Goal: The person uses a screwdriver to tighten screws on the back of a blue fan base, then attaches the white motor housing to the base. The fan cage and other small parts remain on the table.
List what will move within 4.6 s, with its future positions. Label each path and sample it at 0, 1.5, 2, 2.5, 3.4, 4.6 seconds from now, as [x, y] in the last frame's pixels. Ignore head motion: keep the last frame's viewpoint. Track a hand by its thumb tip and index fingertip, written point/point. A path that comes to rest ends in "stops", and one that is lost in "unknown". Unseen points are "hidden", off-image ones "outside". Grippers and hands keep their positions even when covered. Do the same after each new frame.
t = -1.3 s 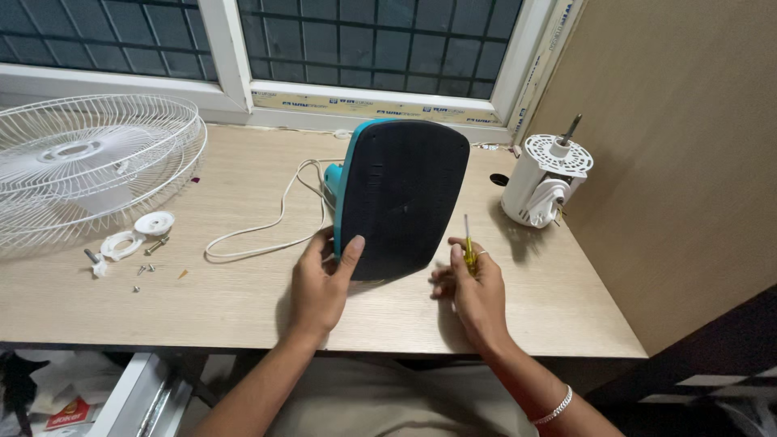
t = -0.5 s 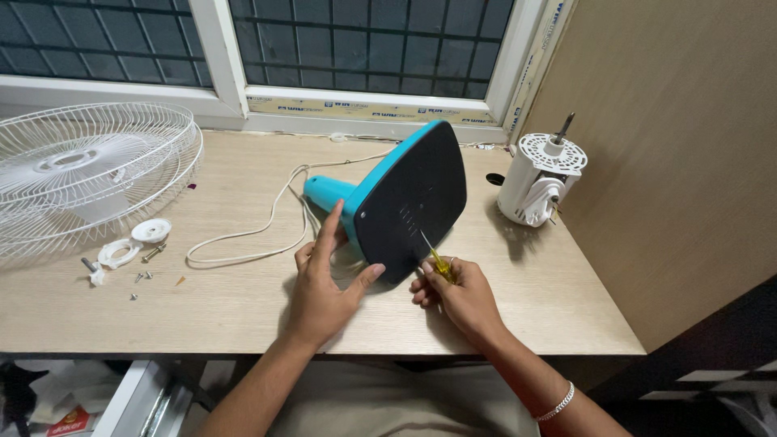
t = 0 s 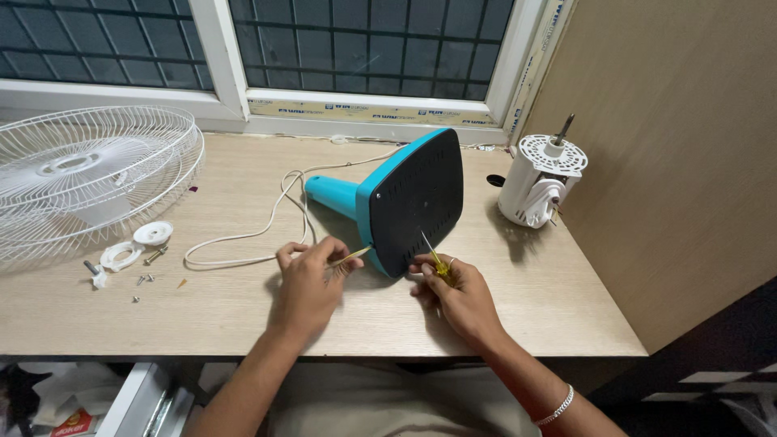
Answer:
yellow-handled screwdriver: [437, 261] [412, 269] [305, 288] [297, 288] [402, 267] [392, 267]
small silver screw: [149, 278] [149, 278] hidden hidden [377, 268] [372, 269]
left hand: [363, 264]/[348, 261] [313, 267]/[291, 241] [133, 282]/[121, 269] [165, 273]/[156, 267] [346, 259]/[349, 261] [370, 259]/[358, 267]
right hand: [428, 271]/[416, 265] [403, 282]/[407, 289] [288, 302]/[290, 303] [281, 304]/[286, 302] [381, 276]/[384, 273] [376, 276]/[378, 272]

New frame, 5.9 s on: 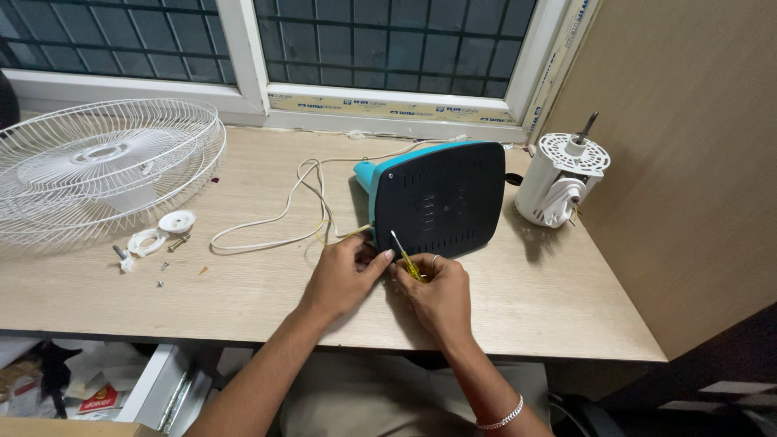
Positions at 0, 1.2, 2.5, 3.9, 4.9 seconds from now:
yellow-handled screwdriver: [408, 260] [425, 287] [428, 288] [424, 293] [422, 293]
left hand: [389, 254]/[383, 253] [386, 269]/[372, 242] stops
right hand: [395, 269]/[398, 268] [424, 287]/[425, 284] [421, 285]/[424, 278] [412, 287]/[417, 286] [404, 294]/[411, 281]

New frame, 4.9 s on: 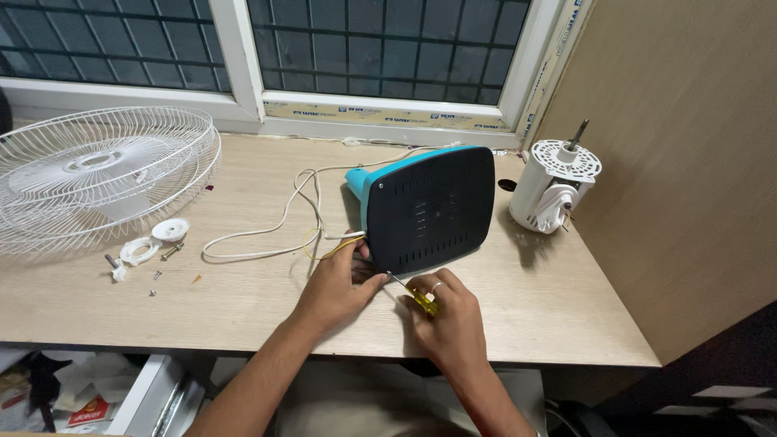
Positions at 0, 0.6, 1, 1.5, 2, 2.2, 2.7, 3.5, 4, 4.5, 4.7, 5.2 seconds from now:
left hand: [387, 276]/[368, 260] [387, 277]/[367, 261] [387, 276]/[370, 262] [388, 277]/[369, 262] [386, 277]/[370, 262] [388, 277]/[369, 261] [386, 277]/[369, 261] [385, 277]/[366, 261] [386, 278]/[367, 261] [391, 284]/[394, 264] [391, 284]/[397, 269] [388, 280]/[391, 269]

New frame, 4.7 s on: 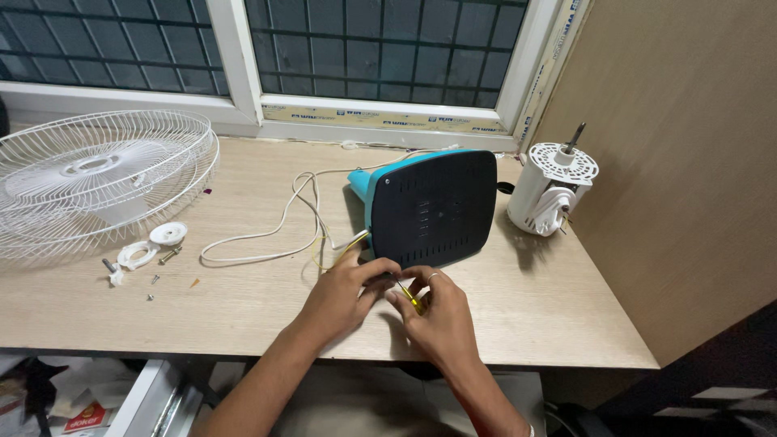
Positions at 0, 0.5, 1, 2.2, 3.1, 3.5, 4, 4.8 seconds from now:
left hand: [390, 285]/[397, 270] [387, 281]/[390, 270] [382, 278]/[391, 264] [389, 286]/[392, 271] [392, 287]/[394, 272] [390, 287]/[392, 276] [392, 287]/[356, 289] [392, 288]/[372, 284]
right hand: [387, 294]/[403, 275] [402, 310]/[400, 278] [411, 301]/[409, 288] [395, 302]/[414, 293] [403, 293]/[408, 288] [393, 305]/[415, 278] [404, 295]/[412, 294] [404, 296]/[411, 296]

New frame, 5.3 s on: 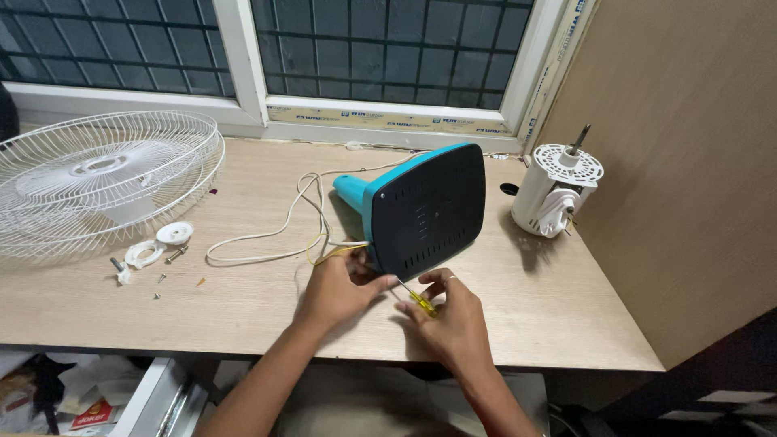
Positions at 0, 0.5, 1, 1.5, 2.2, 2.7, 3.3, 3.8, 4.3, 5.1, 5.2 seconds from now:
blue fan base with black bottom plate: [422, 210] [419, 209] [420, 210] [432, 216] [425, 220] [423, 218] [418, 215] [419, 215] [405, 210] [385, 202] [384, 202]
yellow-handled screwdriver: [419, 300] [416, 299] [420, 298] [413, 295] [410, 306] [409, 305] [413, 300] [411, 294] [450, 270] [472, 262] [467, 264]
left hand: [396, 278]/[372, 261] [394, 263]/[380, 264] [391, 266]/[379, 269] [389, 273]/[375, 270] [382, 264]/[367, 259] [385, 260]/[371, 273] [384, 256]/[367, 260] [383, 255]/[367, 257] [360, 241]/[345, 244] [330, 249]/[312, 234] [329, 249]/[312, 233]
right hand: [399, 304]/[419, 282] [406, 301]/[410, 290] [404, 297]/[408, 289] [408, 293]/[411, 292] [396, 305]/[401, 295] [394, 306]/[401, 292] [397, 294]/[399, 289] [400, 294]/[402, 295] [436, 263]/[432, 283] [457, 262]/[453, 255] [451, 262]/[448, 257]

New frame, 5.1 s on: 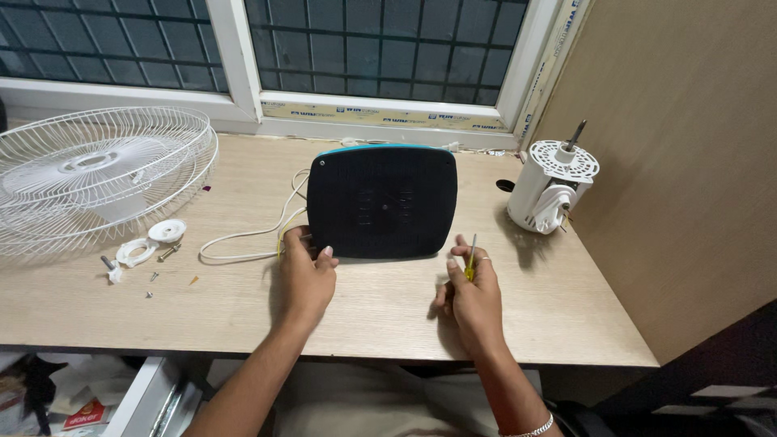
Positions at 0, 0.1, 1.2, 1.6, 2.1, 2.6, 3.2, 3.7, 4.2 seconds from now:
yellow-handled screwdriver: [470, 263] [464, 265] [441, 274] [427, 282] [423, 286] stops
left hand: [327, 250]/[309, 235] [326, 250]/[309, 234] [342, 248]/[306, 231] stops
right hand: [455, 263]/[451, 256] [449, 263]/[446, 258] [424, 283]/[423, 280] [413, 294]/[415, 290] stops

